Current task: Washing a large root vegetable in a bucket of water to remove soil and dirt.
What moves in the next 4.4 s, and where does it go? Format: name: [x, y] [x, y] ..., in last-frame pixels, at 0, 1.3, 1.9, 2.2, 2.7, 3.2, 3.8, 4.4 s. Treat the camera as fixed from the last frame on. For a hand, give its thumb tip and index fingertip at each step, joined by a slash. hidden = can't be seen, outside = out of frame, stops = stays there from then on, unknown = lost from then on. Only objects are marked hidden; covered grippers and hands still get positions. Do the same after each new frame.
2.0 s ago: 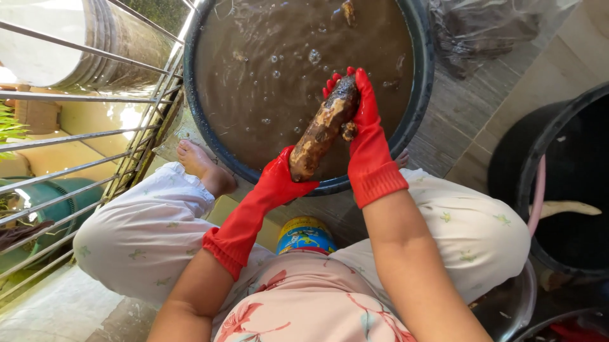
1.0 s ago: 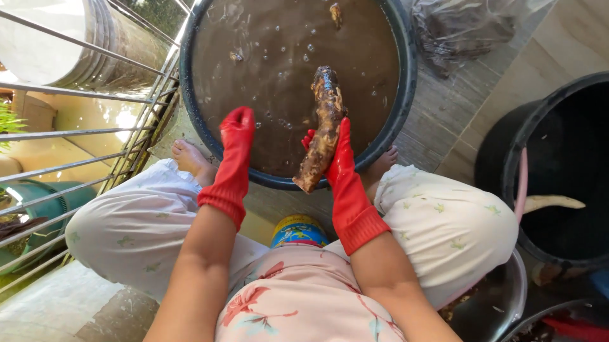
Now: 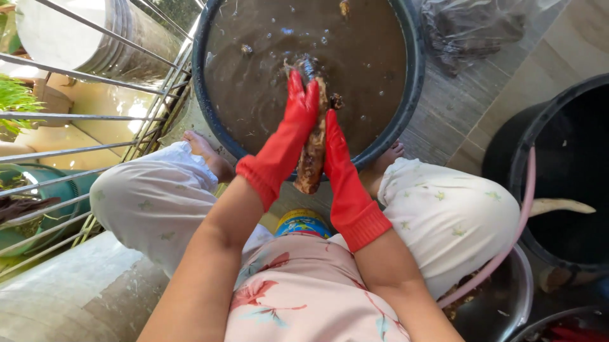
long brown root vegetable: [317, 131] [333, 142] [341, 135] [346, 127] [324, 106] [320, 136] [323, 136] [328, 109]
left hand: [314, 81]/[295, 68] [352, 146]/[319, 104] [348, 124]/[326, 89] [347, 174]/[352, 145] [345, 152]/[350, 126] [326, 66]/[323, 47] [285, 65]/[279, 62] [337, 128]/[341, 119]
right hand: [333, 111]/[320, 107] [340, 155]/[336, 129] [364, 147]/[336, 121] [365, 135]/[352, 119] [316, 127]/[317, 97] [341, 130]/[315, 128] [345, 131]/[317, 136] [341, 118]/[323, 119]

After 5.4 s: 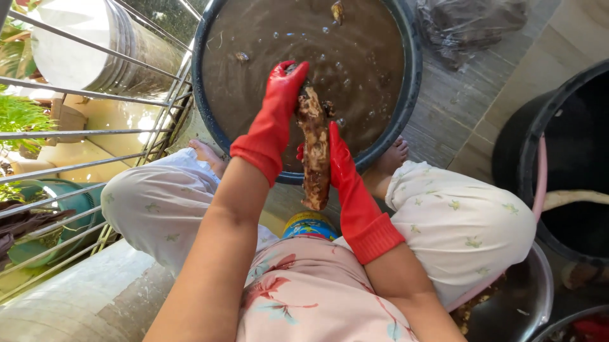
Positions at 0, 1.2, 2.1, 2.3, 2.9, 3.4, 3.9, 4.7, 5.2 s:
long brown root vegetable: [315, 138] [313, 119] [329, 95] [323, 79] [341, 113] [320, 101] [308, 115] [306, 104] [291, 117]
left hand: [306, 64]/[294, 62] [309, 63]/[287, 45] [335, 151]/[323, 118] [339, 136]/[335, 101] [256, 116]/[252, 106] [335, 138]/[332, 119] [308, 65]/[285, 59] [316, 103]/[277, 68] [297, 60]/[283, 56]
right hand: [335, 122]/[305, 135] [320, 136]/[309, 132] [342, 111]/[329, 105] [343, 119]/[334, 107] [356, 117]/[334, 124] [323, 119]/[313, 118] [304, 122]/[317, 104] [289, 145]/[312, 108] [277, 153]/[298, 116]

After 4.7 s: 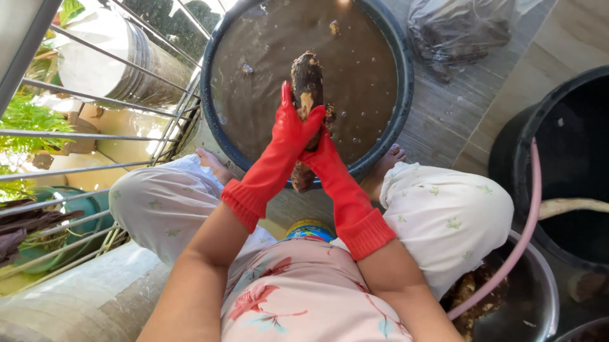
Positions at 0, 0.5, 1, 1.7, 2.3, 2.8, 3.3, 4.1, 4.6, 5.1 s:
long brown root vegetable: [309, 109] [296, 120] [297, 127] [315, 116] [338, 99] [308, 111] [309, 106] [299, 94] [310, 125] [319, 116]
left hand: [319, 107]/[283, 76] [302, 67]/[289, 65] [278, 59]/[290, 71] [306, 88]/[290, 82] [322, 154]/[302, 118] [307, 141]/[313, 151] [308, 144]/[291, 126] [304, 124]/[301, 135] [309, 153]/[301, 158] [306, 159]/[304, 156]
right hand: [293, 148]/[315, 114] [282, 153]/[302, 120] [285, 170]/[292, 137] [316, 155]/[314, 132] [349, 98]/[326, 100] [290, 124]/[303, 118] [304, 122]/[318, 117] [290, 108]/[301, 95] [305, 84]/[331, 67] [323, 64]/[329, 52]

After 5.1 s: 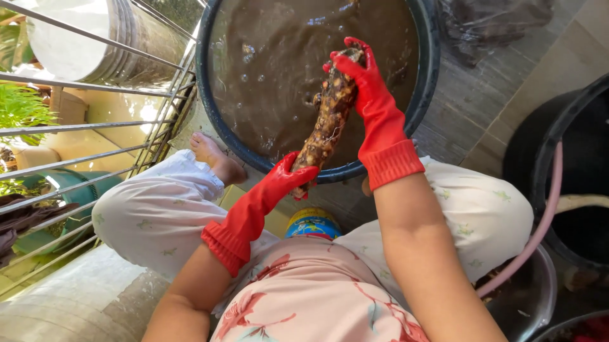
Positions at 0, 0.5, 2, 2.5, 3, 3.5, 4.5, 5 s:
long brown root vegetable: [331, 119] [310, 101] [323, 117] [313, 112] [299, 87] [297, 109] [334, 115] [279, 81]
left hand: [316, 169]/[312, 159] [315, 146]/[299, 139] [320, 157]/[314, 156] [311, 137]/[307, 142] [306, 132]/[284, 126] [311, 129]/[299, 136] [317, 182]/[323, 163] [277, 112]/[281, 125]
right hand: [339, 60]/[346, 43] [311, 102]/[321, 103] [313, 82]/[340, 68] [304, 122]/[295, 134] [329, 134]/[341, 126] [319, 143]/[333, 132] [350, 76]/[357, 83] [351, 100]/[358, 102]

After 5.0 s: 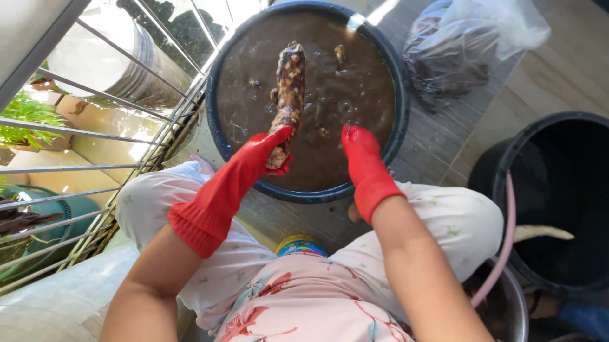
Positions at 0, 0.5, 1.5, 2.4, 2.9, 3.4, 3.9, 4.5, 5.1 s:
long brown root vegetable: [288, 105] [306, 102] [372, 70] [382, 70] [381, 66] [343, 83] [338, 86] stops
left hand: [286, 128]/[286, 142] [304, 145]/[296, 150] [332, 85]/[353, 106] [347, 108]/[346, 94] [340, 142]/[333, 96] [348, 115]/[343, 88] [342, 116]/[339, 97] [342, 123]/[329, 97] [334, 126]/[321, 95]
right hand: [342, 129]/[347, 133] [325, 116]/[325, 117] [419, 37]/[412, 14] [423, 32]/[426, 25] [427, 37]/[409, 23] [360, 67]/[363, 27] [351, 71]/[359, 23] [366, 55]/[374, 32] [353, 56]/[387, 32]

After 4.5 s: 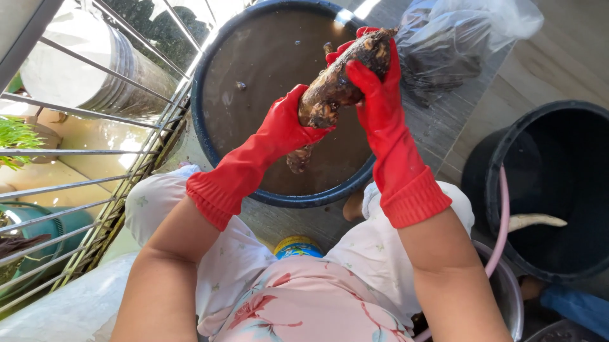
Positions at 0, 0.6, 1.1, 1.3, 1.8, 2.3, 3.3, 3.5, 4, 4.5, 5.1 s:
long brown root vegetable: [325, 97] [327, 95] [317, 103] [308, 106] [317, 112] [325, 114] [321, 117] [326, 120] [319, 127] [325, 106] [330, 103]
left hand: [331, 130]/[317, 102] [324, 132]/[309, 99] [317, 137]/[319, 95] [305, 142]/[318, 101] [314, 149]/[328, 127] [322, 144]/[327, 108] [318, 151]/[327, 111] [323, 151]/[330, 109] [316, 165]/[327, 126] [331, 140]/[326, 110] [331, 137]/[319, 115]
right hand: [352, 62]/[359, 36] [338, 63]/[374, 33] [350, 75]/[349, 43] [359, 86]/[345, 44] [370, 66]/[352, 54] [356, 78]/[351, 67] [369, 70]/[343, 66] [368, 62]/[344, 85] [355, 75]/[348, 84] [345, 90]/[371, 56] [366, 64]/[345, 53]

